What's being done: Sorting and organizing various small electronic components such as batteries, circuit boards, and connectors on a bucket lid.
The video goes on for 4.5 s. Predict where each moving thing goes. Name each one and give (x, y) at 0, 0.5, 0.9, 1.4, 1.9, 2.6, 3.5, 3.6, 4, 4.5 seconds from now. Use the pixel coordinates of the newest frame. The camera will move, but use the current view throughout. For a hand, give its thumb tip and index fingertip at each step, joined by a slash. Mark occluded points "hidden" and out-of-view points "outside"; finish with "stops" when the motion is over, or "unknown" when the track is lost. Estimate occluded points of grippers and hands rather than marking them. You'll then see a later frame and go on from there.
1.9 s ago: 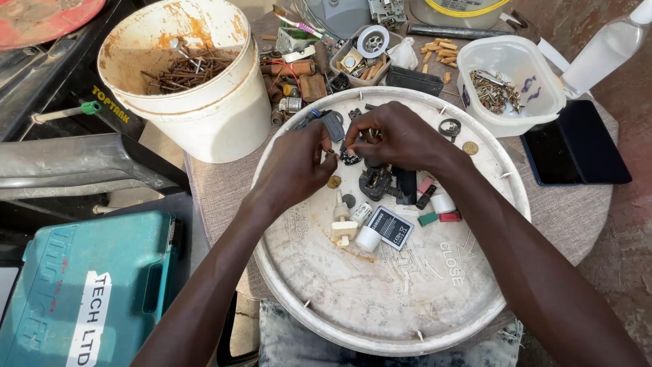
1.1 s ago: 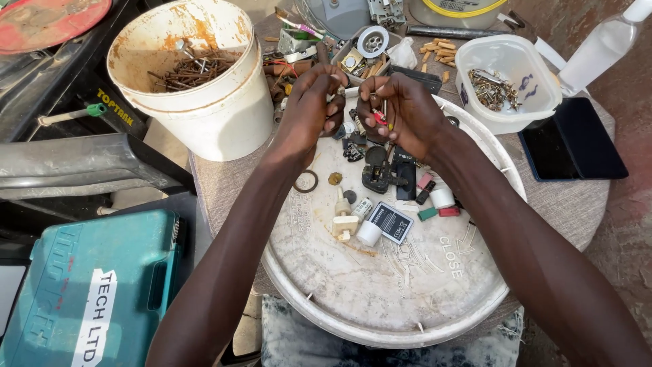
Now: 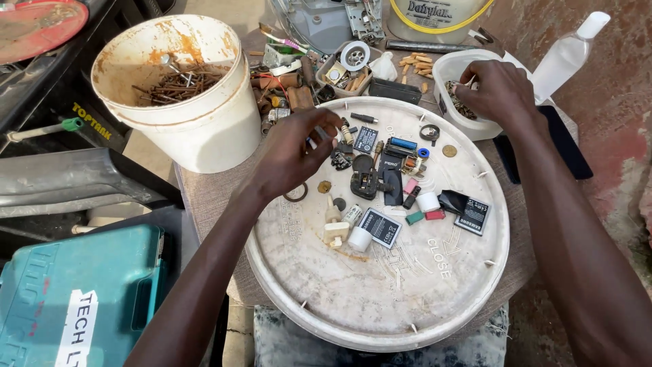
black three-pin plug: (364, 185) (364, 185) (364, 185) (364, 185) (364, 185) (364, 185) (364, 185) (364, 185) (363, 186) (379, 156)
bent copper tube: (378, 151) (378, 151) (383, 141) (401, 115) (404, 101) hidden hidden hidden hidden hidden
left hand: (333, 140)/(341, 127) (328, 176)/(336, 171) (358, 106)/(373, 110) (402, 98)/(399, 102) (409, 112)/(404, 121) (374, 105)/(377, 111) (310, 31)/(305, 7) (320, 33)/(319, 17) (344, 59)/(345, 25) (348, 61)/(350, 33)
right hand: (460, 89)/(466, 88) (392, 145)/(385, 137) (393, 141)/(392, 132) (412, 96)/(417, 92) (412, 89)/(414, 86) (290, 69)/(293, 75) (298, 59)/(305, 74) (311, 62)/(308, 71) (376, 200)/(352, 161) (382, 173)/(376, 140)

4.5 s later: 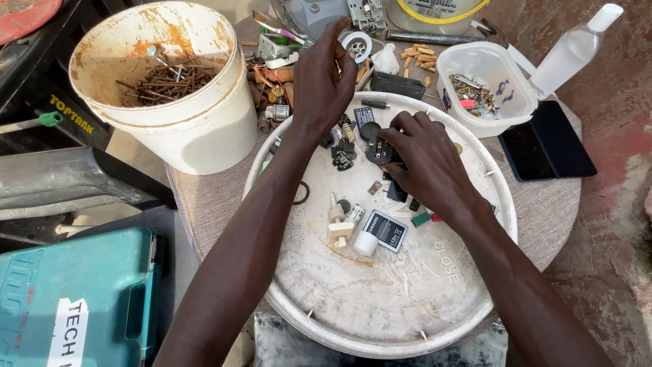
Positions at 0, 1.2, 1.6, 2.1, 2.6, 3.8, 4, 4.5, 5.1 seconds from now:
black three-pin plug: (380, 152) (379, 145) (376, 135) (377, 77) (357, 78) (370, 92) hidden hidden hidden
blue cylindrical battery: (401, 137) (401, 137) (401, 137) (399, 133) (415, 148) (406, 97) (408, 93) (413, 84) (413, 101)
black battery holder: (403, 141) (403, 141) (403, 141) (403, 138) (418, 154) (414, 96) (404, 73) (405, 92) (405, 105)
left hand: (349, 53)/(351, 22) (395, 120)/(399, 116) (396, 158)/(398, 137) (383, 65)/(385, 42) (389, 74)/(381, 82) (405, 99)/(411, 76) (397, 83)/(400, 71) (401, 85)/(405, 84) (415, 93)/(412, 97)
right hand: (384, 171)/(378, 136) (413, 188)/(404, 173) (424, 175)/(414, 160) (408, 150)/(413, 130) (452, 175)/(437, 156) (426, 97)/(407, 94) (414, 72)/(411, 75) (407, 89)/(419, 85) (403, 95)/(418, 94)

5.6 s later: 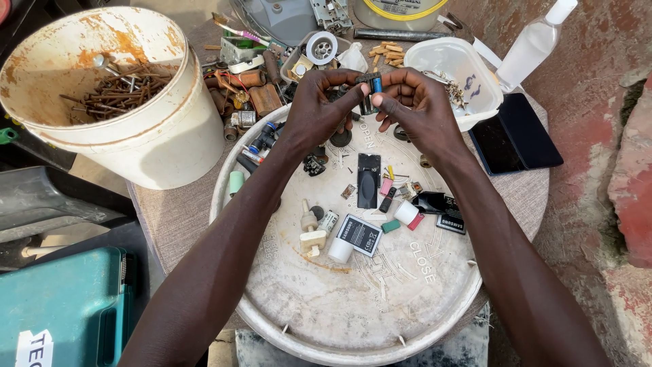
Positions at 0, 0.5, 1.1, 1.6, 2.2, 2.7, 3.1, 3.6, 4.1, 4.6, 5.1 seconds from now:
blue cylindrical battery: (377, 86) (378, 94) (363, 104) (356, 96) (368, 85) (366, 88) (371, 79) (228, 87) (236, 105) stops
black battery holder: (369, 92) (371, 97) (357, 105) (350, 92) (364, 82) (362, 86) (358, 91) (362, 91) (341, 72) (379, 68) (352, 104)
left hand: (369, 85)/(372, 86) (370, 90)/(375, 97) (361, 84)/(359, 80) (351, 77)/(353, 83) (367, 84)/(365, 82) (363, 84)/(364, 85) (353, 76)/(356, 90) (328, 71)/(335, 88) (329, 57)/(331, 70) (304, 60)/(311, 51) (322, 67)/(328, 71)
right hand: (372, 98)/(374, 85) (367, 110)/(369, 114) (352, 118)/(353, 109) (364, 98)/(357, 87) (370, 93)/(374, 97) (362, 90)/(373, 104) (371, 83)/(380, 94) (247, 81)/(251, 81) (369, 57)/(361, 43) (377, 63)/(384, 77) (356, 109)/(352, 102)

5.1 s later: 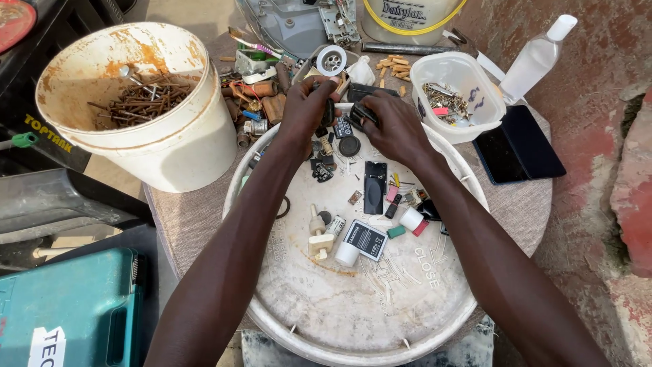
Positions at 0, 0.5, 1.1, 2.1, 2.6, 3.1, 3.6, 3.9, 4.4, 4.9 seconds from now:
black three-pin plug: (327, 110) (315, 101) (324, 107) (327, 107) (331, 102) hidden hidden hidden (340, 110) hidden
black plastic cover: (374, 196) (374, 196) (374, 196) (348, 109) (347, 95) (353, 91) (368, 108) (373, 106) (365, 119) (371, 56)
flat black PERO battery: (376, 171) (376, 171) (376, 171) (376, 171) (378, 180) (388, 119) (382, 103) (387, 103) (377, 97) (382, 39)
black barrel connector: hidden hidden hidden hidden hidden hidden (410, 145) (403, 144) (393, 142) hidden
left hand: (334, 81)/(339, 84) (309, 69)/(315, 71) (328, 78)/(332, 85) (346, 118)/(340, 116) (341, 104)/(344, 98) (347, 84)/(355, 59) (364, 91)/(379, 85) (376, 106)/(384, 89) (331, 70)/(358, 72) (340, 69)/(350, 65)
right hand: (365, 120)/(362, 114) (359, 134)/(363, 122) (344, 133)/(360, 134) (386, 149)/(378, 149) (380, 184)/(383, 164) (401, 114)/(405, 116) (384, 117)/(386, 115) (379, 118)/(382, 110) (380, 108)/(365, 107) (384, 50)/(379, 49)

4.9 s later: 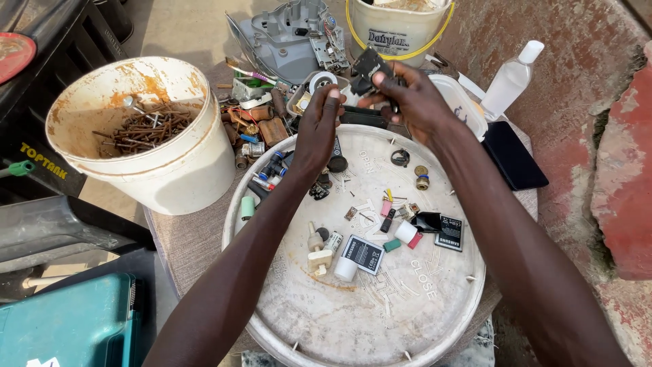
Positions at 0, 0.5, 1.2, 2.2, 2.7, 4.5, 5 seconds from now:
brass fitting with blue cap: (422, 182) (422, 182) (422, 182) (405, 165) (402, 157) (266, 135) (266, 135)
left hand: (333, 95)/(342, 90) (341, 114)/(338, 92) (365, 149)/(372, 136) (406, 171)/(402, 166) (401, 164)/(407, 146) (388, 178)/(392, 181) (367, 218)/(373, 212)
right hand: (373, 76)/(369, 75) (363, 85)/(362, 78) (387, 107)/(376, 115) (399, 175)/(401, 160) (407, 166)/(410, 154) unknown

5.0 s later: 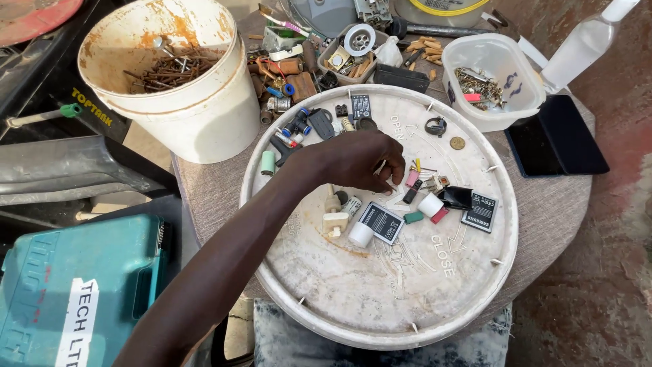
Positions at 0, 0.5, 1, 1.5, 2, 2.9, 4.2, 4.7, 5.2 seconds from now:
white plastic cap: (431, 205) (431, 205) (392, 200) (330, 163) (330, 163) (330, 163) (330, 163) hidden hidden
glossy black plastic shell: (455, 198) (455, 198) (413, 218) stops
left hand: (388, 190)/(396, 184) (391, 194)/(392, 193) (414, 113)/(426, 107) (408, 121)/(416, 116) (409, 161)/(413, 159) (401, 115)/(402, 115) (386, 77)/(387, 79) (392, 86)/(394, 87) (390, 85)/(393, 84)

